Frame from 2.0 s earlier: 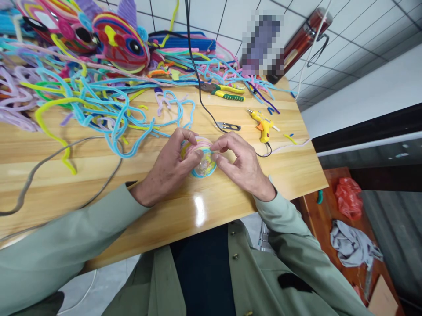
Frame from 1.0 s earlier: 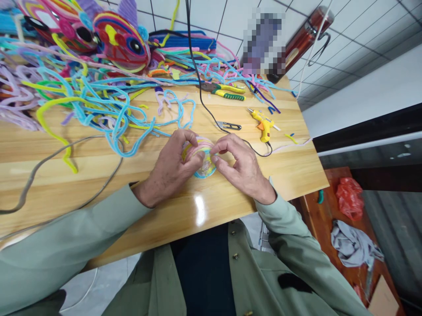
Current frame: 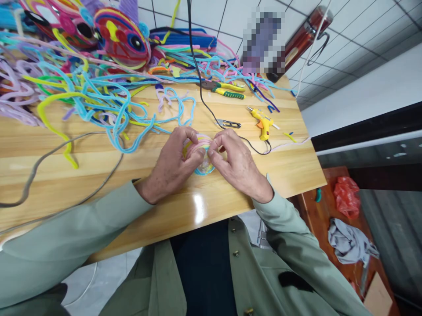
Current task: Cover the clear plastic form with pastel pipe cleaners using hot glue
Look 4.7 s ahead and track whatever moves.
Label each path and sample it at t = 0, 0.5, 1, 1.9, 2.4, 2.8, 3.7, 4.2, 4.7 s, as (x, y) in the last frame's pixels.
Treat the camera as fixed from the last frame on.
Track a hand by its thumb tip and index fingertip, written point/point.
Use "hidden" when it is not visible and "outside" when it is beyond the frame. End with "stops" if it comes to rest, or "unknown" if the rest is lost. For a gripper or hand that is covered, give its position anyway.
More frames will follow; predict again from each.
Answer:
plastic form wrapped in pastel pipe cleaners: (202, 154) (204, 156) (205, 159) (203, 156) (202, 155) (202, 153) (202, 145) stops
left hand: (201, 148)/(195, 145) (205, 149)/(202, 144) (211, 153)/(209, 147) (200, 151)/(199, 142) (199, 148)/(196, 141) (199, 145)/(195, 139) (199, 142)/(193, 129) (199, 145)/(192, 128) (201, 147)/(193, 129)
right hand: (210, 150)/(213, 156) (214, 153)/(215, 155) (215, 155)/(216, 158) (210, 156)/(209, 153) (209, 160)/(206, 151) (199, 165)/(204, 140) (196, 171)/(193, 124) (218, 146)/(212, 133) (201, 166)/(198, 140)

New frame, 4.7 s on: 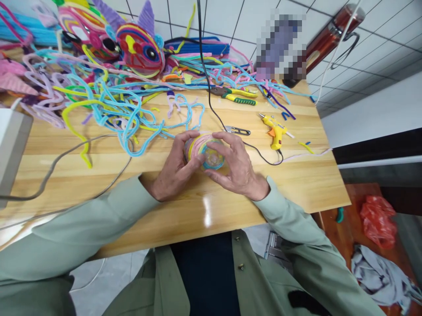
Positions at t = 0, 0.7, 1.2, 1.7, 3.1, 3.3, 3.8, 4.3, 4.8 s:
plastic form wrapped in pastel pipe cleaners: (206, 153) (207, 152) (205, 154) (203, 153) (206, 156) (205, 155) (198, 147) (201, 147) (202, 148)
left hand: (204, 155)/(198, 136) (198, 150)/(198, 135) (204, 154)/(198, 138) (204, 161)/(200, 139) (204, 159)/(197, 137) (203, 159)/(195, 135) (193, 146)/(188, 130) (194, 150)/(190, 130) (203, 155)/(193, 130)
right hand: (203, 174)/(202, 148) (203, 169)/(203, 149) (203, 176)/(204, 148) (204, 173)/(206, 153) (202, 181)/(212, 139) (205, 177)/(213, 137) (200, 175)/(210, 127) stops

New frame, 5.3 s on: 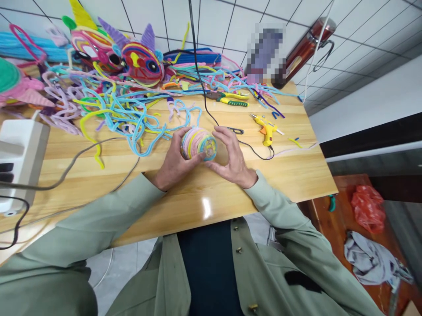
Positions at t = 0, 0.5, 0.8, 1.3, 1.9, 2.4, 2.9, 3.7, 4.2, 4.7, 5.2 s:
yellow hot glue gun: (266, 129) (266, 129) (266, 129) (266, 129) (267, 128) (269, 131) (284, 113) (237, 145) (235, 148) stops
right hand: (203, 166)/(208, 133) (204, 166)/(202, 148) (204, 165)/(202, 148) (203, 165)/(200, 147) (265, 122)/(263, 120) (262, 132)/(270, 138) (270, 127)/(270, 128) (231, 154)/(225, 155) (229, 156)/(223, 156) stops

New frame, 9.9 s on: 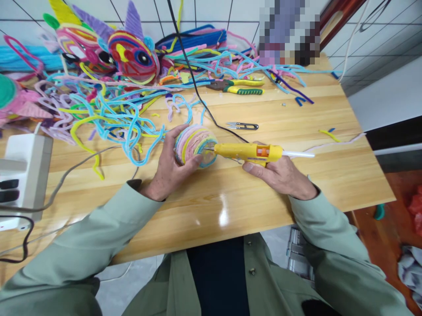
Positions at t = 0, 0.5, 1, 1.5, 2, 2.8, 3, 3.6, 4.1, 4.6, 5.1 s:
yellow hot glue gun: (252, 153) (253, 151) (250, 152) (253, 150) (301, 113) (287, 126) stops
left hand: (201, 158)/(186, 127) (202, 159)/(186, 127) (201, 159)/(186, 127) (201, 158)/(186, 127) (202, 157)/(185, 128) (204, 157)/(190, 127) (205, 158)/(190, 128) (196, 151)/(188, 126) (194, 147)/(190, 129) stops
right hand: (240, 165)/(234, 163) (241, 164)/(233, 162) (240, 165)/(234, 161) (240, 165)/(231, 160) (295, 114)/(287, 123) (276, 130)/(276, 123) (209, 151)/(208, 135) (219, 179)/(224, 125) (216, 169)/(216, 130) (210, 164)/(211, 132) (212, 164)/(210, 132)

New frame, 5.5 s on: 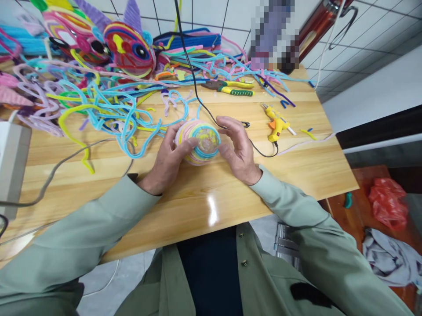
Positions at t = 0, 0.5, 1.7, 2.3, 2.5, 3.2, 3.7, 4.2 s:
plastic form wrapped in pastel pipe cleaners: (198, 142) (197, 144) (198, 147) (199, 147) (198, 147) (200, 148) (201, 152) (206, 155)
left hand: (195, 139)/(188, 124) (197, 136)/(191, 129) (199, 143)/(184, 133) (198, 146)/(187, 131) (199, 148)/(188, 131) (201, 152)/(194, 127) (202, 156)/(206, 137) (204, 166)/(204, 142)
right hand: (219, 150)/(216, 123) (216, 156)/(209, 131) (212, 164)/(208, 154) (211, 166)/(209, 158) (211, 166)/(209, 159) (211, 168)/(212, 160) (211, 169)/(211, 157) (216, 176)/(214, 142)

